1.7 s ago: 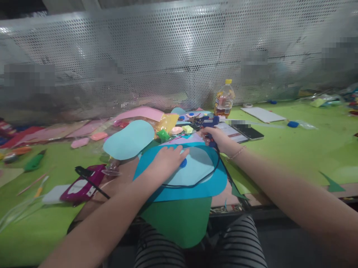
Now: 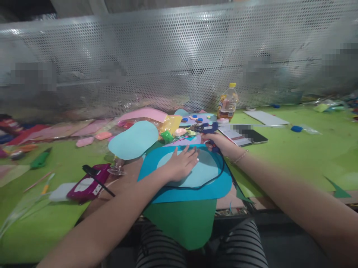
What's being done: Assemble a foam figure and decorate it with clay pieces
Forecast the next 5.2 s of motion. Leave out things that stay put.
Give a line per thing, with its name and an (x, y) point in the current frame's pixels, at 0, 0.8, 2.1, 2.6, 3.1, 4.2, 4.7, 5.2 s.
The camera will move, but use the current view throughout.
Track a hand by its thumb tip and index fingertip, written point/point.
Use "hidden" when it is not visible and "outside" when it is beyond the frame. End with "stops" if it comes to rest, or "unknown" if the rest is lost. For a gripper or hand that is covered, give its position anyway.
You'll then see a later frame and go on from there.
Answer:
dark blue hot glue gun: (208, 128) (201, 132) (33, 143) (66, 150) (89, 155) (82, 157) stops
left hand: (197, 160)/(199, 151) (206, 157)/(207, 158) (73, 139)/(74, 148) unknown
right hand: (201, 137)/(203, 138) (193, 137)/(191, 150) (193, 161)/(188, 162) (193, 160)/(188, 163) (190, 156)/(188, 155) (191, 165)/(186, 163) stops

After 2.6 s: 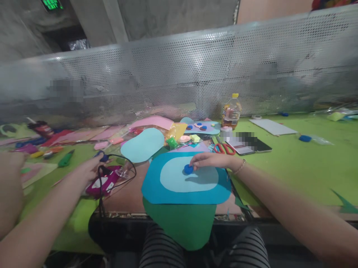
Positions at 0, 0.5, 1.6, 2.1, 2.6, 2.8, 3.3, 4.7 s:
dark blue hot glue gun: (90, 152) (106, 157) (101, 159) stops
clear packet of peach clay: (185, 138) (185, 138) (185, 138) (185, 138) (185, 138) (185, 138) (187, 134) (188, 149)
right hand: (194, 166)/(191, 169) (192, 162)/(191, 161) (193, 171)/(189, 168) (193, 171)/(188, 168) (194, 171)/(188, 168) (194, 170)/(189, 168) (194, 165)/(192, 167) (195, 150)/(196, 145)

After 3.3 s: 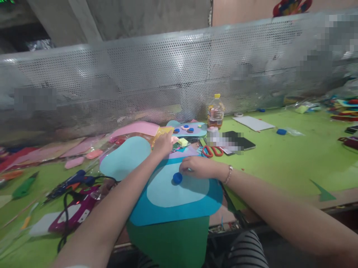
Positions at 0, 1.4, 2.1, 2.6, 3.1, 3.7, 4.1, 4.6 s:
clear packet of peach clay: (175, 139) (176, 156) (176, 158) (176, 158) (176, 160) (176, 159) (179, 162) (176, 158)
left hand: (173, 143)/(173, 132) (175, 156)/(175, 151) (175, 154)/(175, 153) (179, 156)/(177, 155) (180, 158)/(174, 158) (177, 154)/(172, 156) (181, 158)/(179, 160) (177, 155)/(173, 156)
right hand: (184, 173)/(182, 175) (183, 157)/(183, 152) (182, 162)/(177, 156) (182, 159)/(180, 157) (182, 162)/(185, 162) (183, 162)/(182, 161) (184, 166)/(188, 166) (184, 160)/(183, 157)

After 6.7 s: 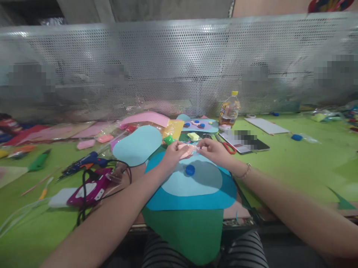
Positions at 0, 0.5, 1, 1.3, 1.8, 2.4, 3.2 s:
clear packet of peach clay: (187, 151) (188, 153) (179, 146) (184, 148) (184, 149) (183, 149) (168, 138)
left hand: (191, 145)/(185, 147) (194, 148)/(188, 149) (183, 141)/(177, 143) (187, 143)/(181, 145) (188, 144)/(183, 145) (187, 143)/(180, 144) (176, 138)/(170, 136)
right hand: (197, 150)/(197, 149) (197, 151)/(198, 154) (209, 140)/(205, 139) (201, 148)/(194, 147) (196, 160)/(189, 155) (199, 155)/(191, 149) (204, 150)/(201, 142)

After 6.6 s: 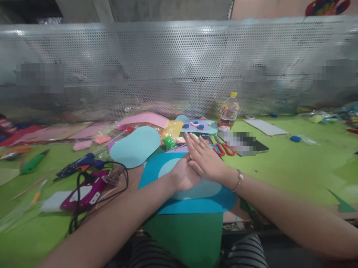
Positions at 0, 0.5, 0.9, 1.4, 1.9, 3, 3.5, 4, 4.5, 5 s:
left hand: (204, 153)/(209, 147) (192, 151)/(209, 152) (195, 153)/(211, 154) (193, 153)/(205, 147) (184, 144)/(200, 146) (200, 164)/(210, 157) (184, 145)/(204, 146) (183, 153)/(194, 145) (182, 153)/(189, 144) (184, 150)/(191, 143)
right hand: (185, 170)/(179, 145) (190, 164)/(187, 139) (193, 160)/(187, 138) (191, 161)/(186, 140) (191, 159)/(187, 138) (197, 156)/(196, 132) (188, 165)/(187, 139) (181, 180)/(174, 154) (180, 189)/(165, 168) (182, 181)/(169, 159)

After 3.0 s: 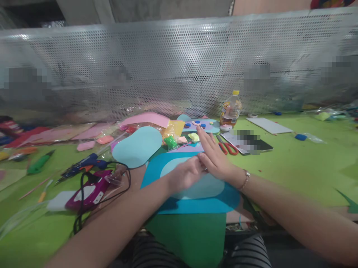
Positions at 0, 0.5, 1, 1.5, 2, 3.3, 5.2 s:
left hand: (202, 163)/(212, 157) (186, 145)/(206, 146) (184, 152)/(195, 145) (184, 152)/(191, 144) (186, 149)/(192, 143) (199, 152)/(199, 152) (190, 151)/(176, 148)
right hand: (199, 155)/(197, 131) (189, 165)/(188, 139) (183, 179)/(175, 154) (182, 189)/(167, 167) (183, 180)/(171, 158) (197, 152)/(188, 144) (196, 147)/(195, 142)

